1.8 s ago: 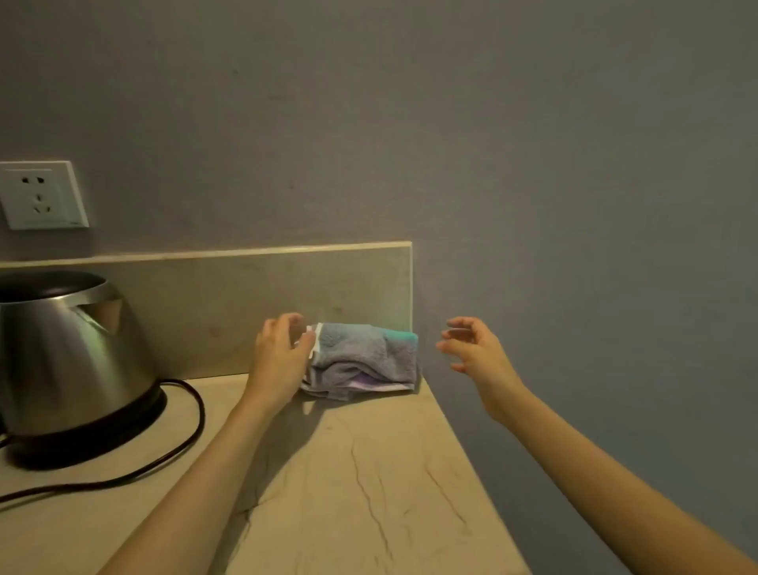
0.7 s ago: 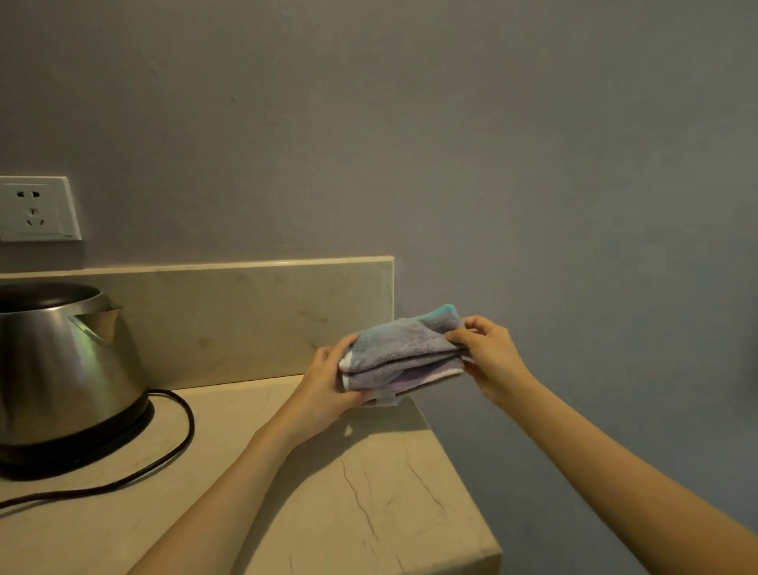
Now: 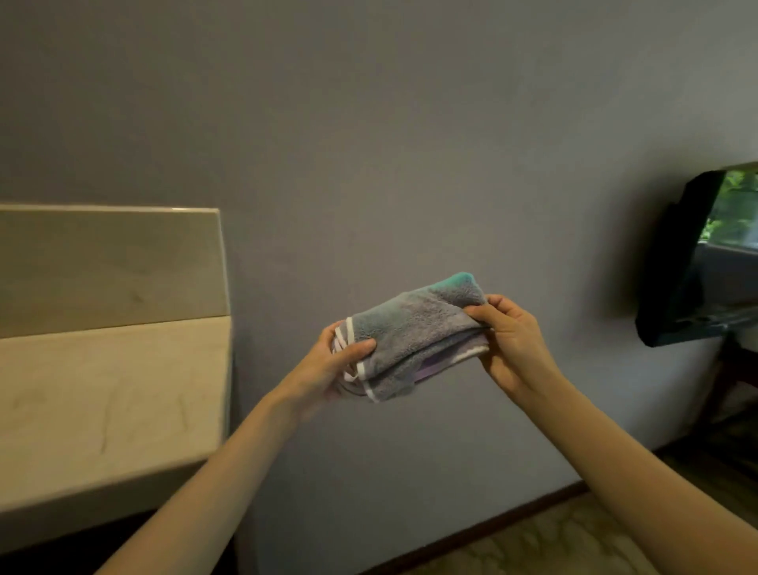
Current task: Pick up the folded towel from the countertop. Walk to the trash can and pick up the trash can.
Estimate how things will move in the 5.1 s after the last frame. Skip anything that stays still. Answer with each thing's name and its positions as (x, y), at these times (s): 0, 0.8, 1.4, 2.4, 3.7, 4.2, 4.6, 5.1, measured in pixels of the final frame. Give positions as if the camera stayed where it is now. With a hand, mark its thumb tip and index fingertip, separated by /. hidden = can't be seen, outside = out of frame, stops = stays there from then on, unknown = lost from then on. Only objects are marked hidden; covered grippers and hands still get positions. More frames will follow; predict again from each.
folded gray-purple towel: (415, 337) (582, 497) outside outside outside outside outside outside
left hand: (380, 347)/(366, 328) (534, 474)/(539, 486) (605, 563)/outside outside outside outside outside outside
right hand: (463, 311)/(473, 307) (610, 524)/(612, 466) outside outside outside outside outside outside

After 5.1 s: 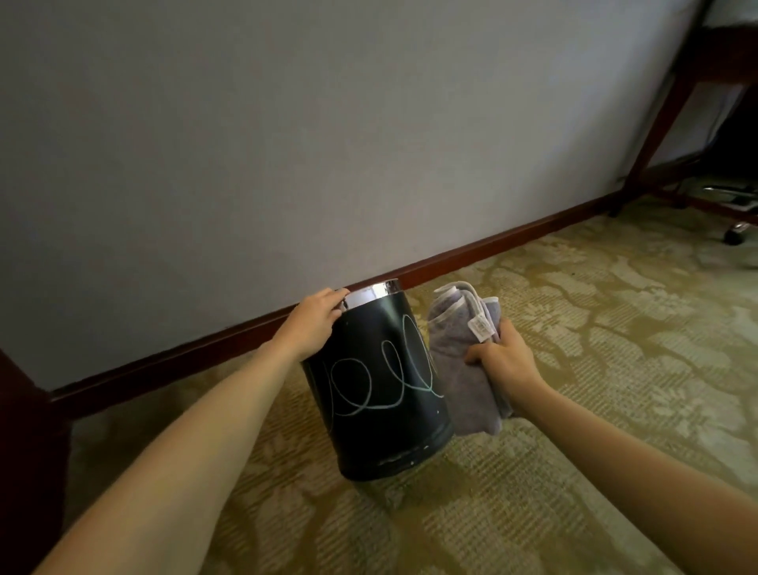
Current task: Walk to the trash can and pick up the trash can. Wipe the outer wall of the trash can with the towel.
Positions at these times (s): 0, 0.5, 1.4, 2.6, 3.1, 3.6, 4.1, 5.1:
folded gray-purple towel: (464, 356) (431, 335) (444, 406) (457, 403) (465, 411) (442, 329) (452, 355) (460, 397)
black trash can with chrome rim: (379, 381) (377, 383) (357, 379) (377, 381) (377, 376) (401, 382) (402, 375) (398, 366)
left hand: (337, 307)/(343, 289) (325, 310)/(345, 290) (321, 307)/(333, 288) (352, 305)/(368, 288) (323, 317)/(331, 305) (340, 326)/(362, 302) (344, 322)/(362, 282) (345, 313)/(361, 278)
right hand: (466, 354)/(474, 332) (434, 335)/(437, 313) (452, 401)/(427, 400) (454, 408)/(430, 410) (465, 413)/(439, 409) (447, 336)/(426, 310) (458, 359)/(428, 344) (455, 410)/(432, 397)

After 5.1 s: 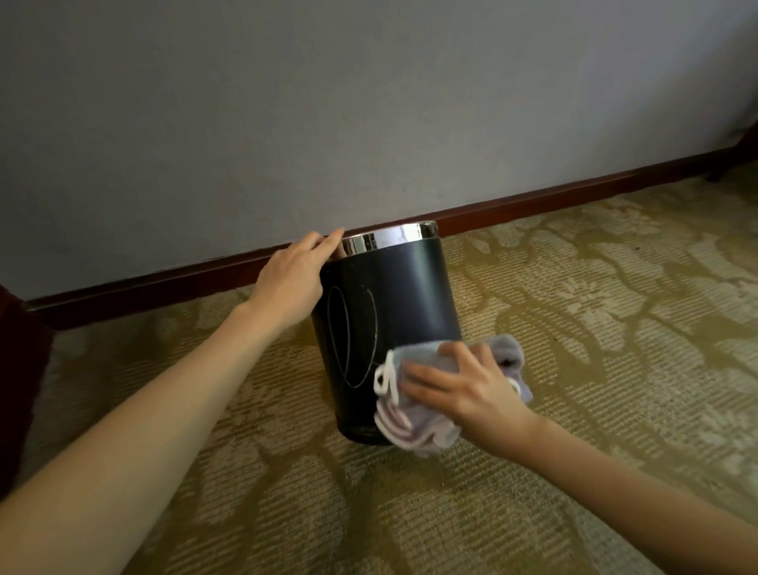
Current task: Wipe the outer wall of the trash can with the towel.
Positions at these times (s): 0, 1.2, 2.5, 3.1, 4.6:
folded gray-purple towel: (438, 391) (429, 268) (447, 329) (464, 380) (442, 300)
black trash can with chrome rim: (387, 331) (407, 330) (410, 326) (394, 318) (417, 333)
left hand: (314, 264)/(340, 221) (341, 252)/(363, 213) (335, 263)/(373, 223) (310, 277)/(349, 226) (343, 277)/(400, 224)
right hand: (430, 404)/(402, 385) (432, 275)/(421, 240) (465, 324)/(423, 303) (458, 382)/(428, 379) (444, 297)/(413, 276)

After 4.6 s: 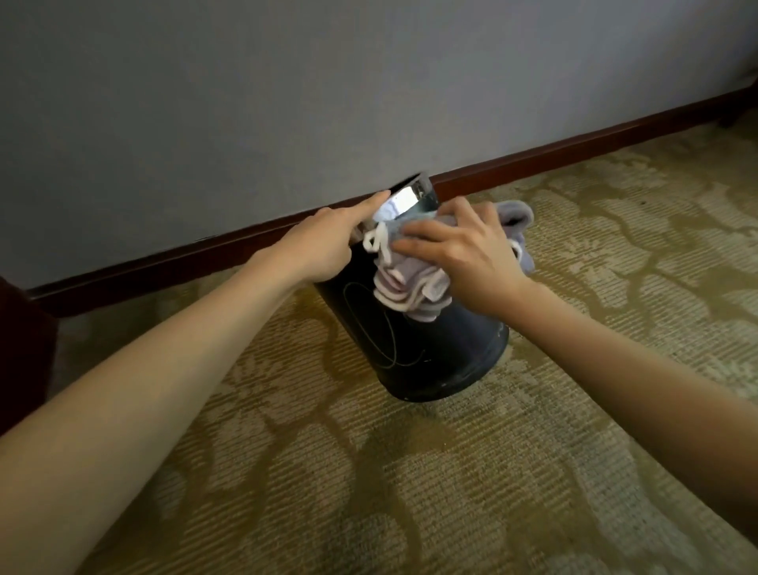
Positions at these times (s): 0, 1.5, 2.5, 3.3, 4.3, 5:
folded gray-purple towel: (432, 261) (498, 361) (462, 377) (433, 333) (444, 355) (434, 335)
black trash can with chrome rim: (409, 296) (413, 282) (368, 329) (373, 312) (382, 312) (388, 312)
left hand: (330, 244)/(386, 185) (340, 250)/(358, 253) (313, 238)/(341, 212) (306, 230)/(317, 198) (320, 226)/(337, 202) (321, 227)/(341, 197)
right hand: (434, 258)/(401, 238) (490, 366)/(464, 353) (455, 384)/(429, 359) (439, 341)/(405, 305) (442, 370)/(412, 347) (435, 337)/(403, 323)

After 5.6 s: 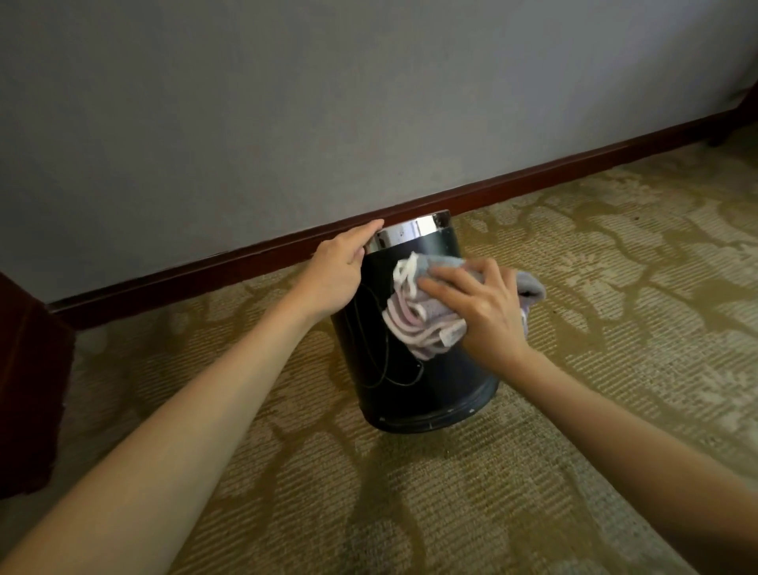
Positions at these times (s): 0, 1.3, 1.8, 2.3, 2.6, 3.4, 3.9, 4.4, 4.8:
folded gray-purple towel: (441, 303) (481, 419) (458, 300) (463, 376) (437, 306) (457, 342) (454, 308) (488, 381) (493, 299)
black trash can with chrome rim: (411, 324) (416, 337) (426, 332) (412, 319) (415, 322) (422, 318) (436, 323) (420, 310) (410, 317)
left hand: (361, 245)/(379, 214) (342, 270)/(364, 261) (363, 252)/(385, 261) (349, 249)/(369, 256) (353, 251)/(373, 259) (372, 252)/(386, 252) (390, 257)/(404, 260) (359, 254)/(375, 253) (325, 274)/(347, 274)
right hand: (436, 312)/(422, 279) (472, 430)/(452, 408) (457, 305)/(448, 268) (456, 382)/(435, 355) (426, 312)/(419, 282) (452, 344)/(431, 326) (450, 313)/(429, 290) (485, 389)/(458, 359) (488, 292)/(491, 285)

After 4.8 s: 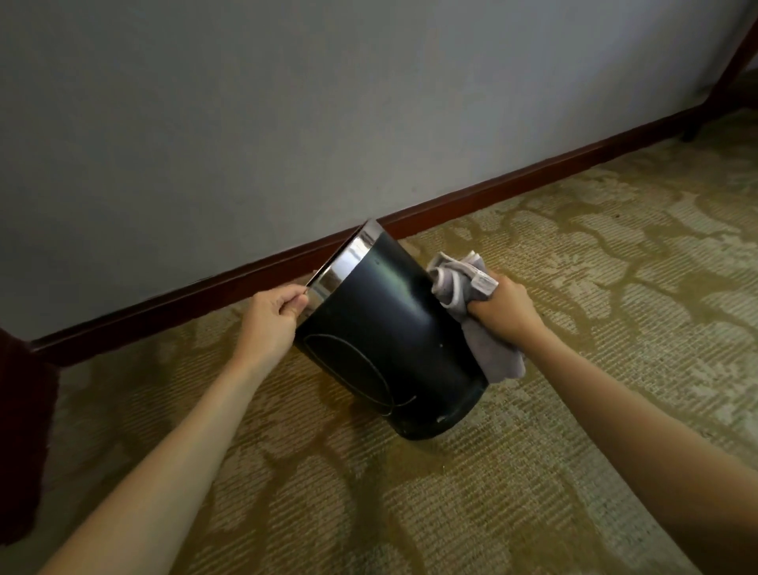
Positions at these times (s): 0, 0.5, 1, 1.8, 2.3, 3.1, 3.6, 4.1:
folded gray-purple towel: (474, 308) (446, 283) (437, 267) (425, 241) (431, 265) (437, 300) (492, 325) (500, 400)
black trash can with chrome rim: (391, 333) (405, 330) (410, 336) (401, 338) (403, 330) (397, 326) (408, 320) (409, 316)
left hand: (303, 296)/(324, 294) (330, 296)/(352, 296) (338, 311)/(356, 300) (317, 322)/(334, 309) (329, 302)/(345, 291) (377, 284)/(394, 282) (402, 275)/(421, 286) (354, 268)/(365, 286)
right hand: (469, 302)/(471, 295) (443, 268)/(449, 269) (432, 255)/(438, 249) (416, 227)/(421, 218) (422, 250)/(425, 239) (436, 289)/(441, 270) (490, 320)/(487, 311) (513, 413)/(469, 386)

